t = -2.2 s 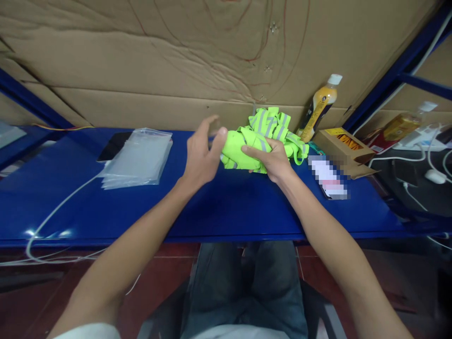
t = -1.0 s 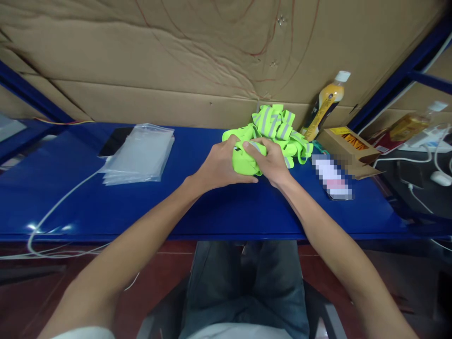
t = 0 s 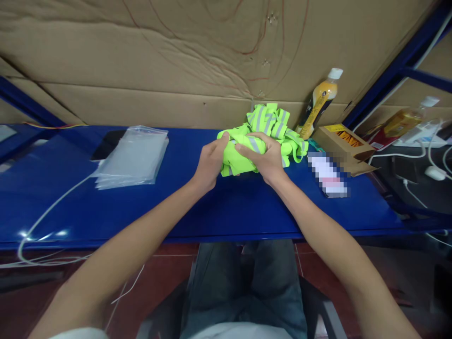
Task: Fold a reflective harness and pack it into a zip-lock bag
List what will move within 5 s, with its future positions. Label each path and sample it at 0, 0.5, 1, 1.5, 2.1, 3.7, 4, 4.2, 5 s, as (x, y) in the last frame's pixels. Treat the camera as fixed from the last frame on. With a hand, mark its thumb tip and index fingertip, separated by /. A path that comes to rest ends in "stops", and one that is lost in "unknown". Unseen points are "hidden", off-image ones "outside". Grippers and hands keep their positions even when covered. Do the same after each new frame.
neon yellow reflective harness: (239, 154) (235, 159) (233, 161) (230, 163) (235, 160) (236, 169) (232, 157) (236, 165) (241, 161)
right hand: (231, 147)/(243, 142) (237, 144)/(242, 141) (217, 179)/(224, 140) (229, 153)/(232, 156) (224, 170)/(228, 156) (233, 147)/(241, 154) (243, 135)/(239, 138) (230, 151)/(231, 141) (232, 164)/(234, 143)

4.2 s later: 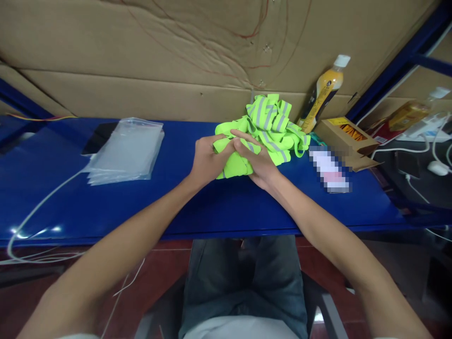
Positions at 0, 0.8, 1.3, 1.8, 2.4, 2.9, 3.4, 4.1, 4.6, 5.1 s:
neon yellow reflective harness: (235, 160) (241, 156) (240, 157) (238, 153) (243, 159) (243, 161) (243, 157) (239, 153) (258, 133) (249, 142)
clear zip-lock bag: (129, 149) (129, 149) (129, 149) (129, 149) (129, 149) (129, 149) (129, 149) (143, 144) (191, 133) (196, 146)
left hand: (239, 139)/(219, 156) (234, 134)/(236, 133) (231, 132)/(239, 127) (232, 136)/(232, 116) (255, 174)/(248, 143) (255, 176)/(246, 145) (255, 180)/(250, 134) (167, 123)/(122, 103) (234, 158)/(217, 87) (240, 163)/(238, 104)
right hand: (229, 145)/(230, 134) (231, 159)/(233, 137) (230, 161)/(233, 139) (227, 154)/(235, 136) (230, 154)/(235, 142) (229, 158)/(234, 144) (230, 153)/(238, 142) (232, 148)/(237, 139) (261, 121)/(261, 113) (234, 145)/(243, 130)

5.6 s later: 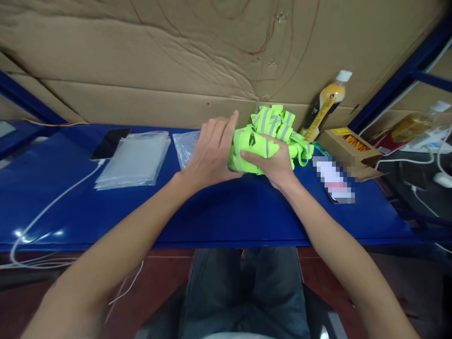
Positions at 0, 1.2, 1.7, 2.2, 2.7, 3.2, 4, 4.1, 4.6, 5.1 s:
neon yellow reflective harness: (251, 153) (240, 158) (216, 157) (206, 154) (225, 171) (228, 163) (231, 154) (230, 154) (231, 156) (232, 157)
clear zip-lock bag: (201, 151) (213, 159) (211, 158) (204, 155) (225, 168) (225, 158) (230, 150) (230, 150) (231, 152) (232, 153)
left hand: (247, 168)/(242, 120) (242, 174)/(246, 151) (241, 167)/(245, 153) (251, 165)/(241, 128) (245, 150)/(229, 158) (238, 138)/(233, 142) (213, 114)/(215, 126) (212, 113)/(215, 126) (225, 125)/(223, 130) (230, 128)/(228, 133)
right hand: (238, 154)/(248, 143) (243, 162)/(242, 163) (242, 163)/(249, 171) (233, 147)/(244, 165) (246, 138)/(246, 155) (251, 134)/(253, 132) (261, 130)/(261, 134) (261, 130)/(261, 134) (255, 133)/(256, 135) (248, 137)/(249, 136)

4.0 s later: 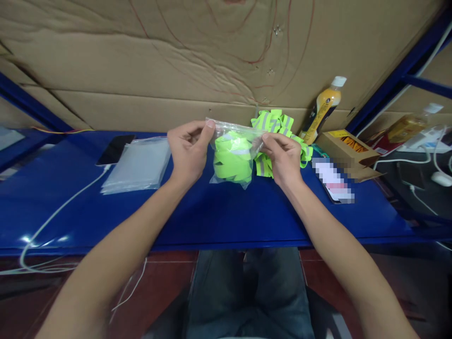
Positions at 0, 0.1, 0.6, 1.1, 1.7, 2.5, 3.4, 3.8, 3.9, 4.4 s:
neon yellow reflective harness: (233, 157) (233, 157) (234, 159) (235, 160) (236, 162) (238, 164) (244, 159) (212, 147) stops
clear zip-lock bag: (233, 153) (233, 153) (234, 155) (235, 156) (236, 158) (238, 160) (245, 154) (213, 144) (210, 146) (210, 147)
neon yellow reflective harness with black buckle: (272, 123) (272, 123) (272, 123) (272, 123) (272, 123) (272, 123) (272, 123) (272, 123) (272, 123) (262, 132)
left hand: (216, 120)/(217, 131) (216, 119)/(217, 131) (227, 130)/(226, 135) (232, 133)/(230, 137) (233, 134)/(231, 138) (239, 136)/(232, 143) (250, 166)/(249, 147) (213, 134)/(204, 130) (210, 137)/(195, 126) (228, 153)/(222, 135)
right hand: (262, 134)/(262, 138) (262, 134)/(262, 138) (256, 137)/(257, 139) (250, 141)/(251, 140) (249, 140)/(249, 140) (245, 142)/(247, 143) (256, 136)/(257, 135) (256, 143)/(257, 135) (253, 150)/(252, 138) (247, 156)/(245, 144)

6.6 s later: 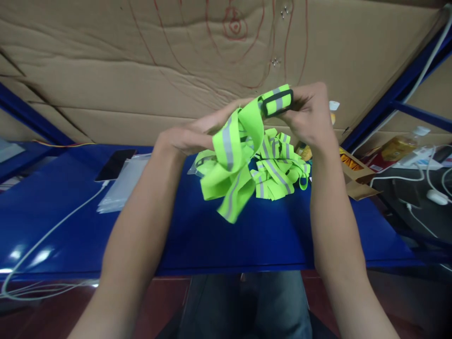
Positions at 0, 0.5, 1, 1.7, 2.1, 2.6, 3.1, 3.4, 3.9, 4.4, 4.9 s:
neon yellow reflective harness with black buckle: (237, 151) (252, 127) (254, 143) (235, 146) (235, 141) (239, 131) (233, 135) (231, 147) (244, 109) (251, 117) (242, 155)
left hand: (240, 154)/(260, 108) (246, 127)/(245, 113) (242, 134)/(247, 123) unknown
right hand: (261, 112)/(271, 118) (275, 84)/(264, 94) (246, 131)/(254, 135) (231, 150)/(228, 129) (225, 128)/(222, 114) (239, 110)/(237, 96) (261, 93)/(260, 99) (254, 106)/(258, 110) (264, 91)/(276, 102) (280, 62)/(279, 98) (240, 94)/(260, 122)

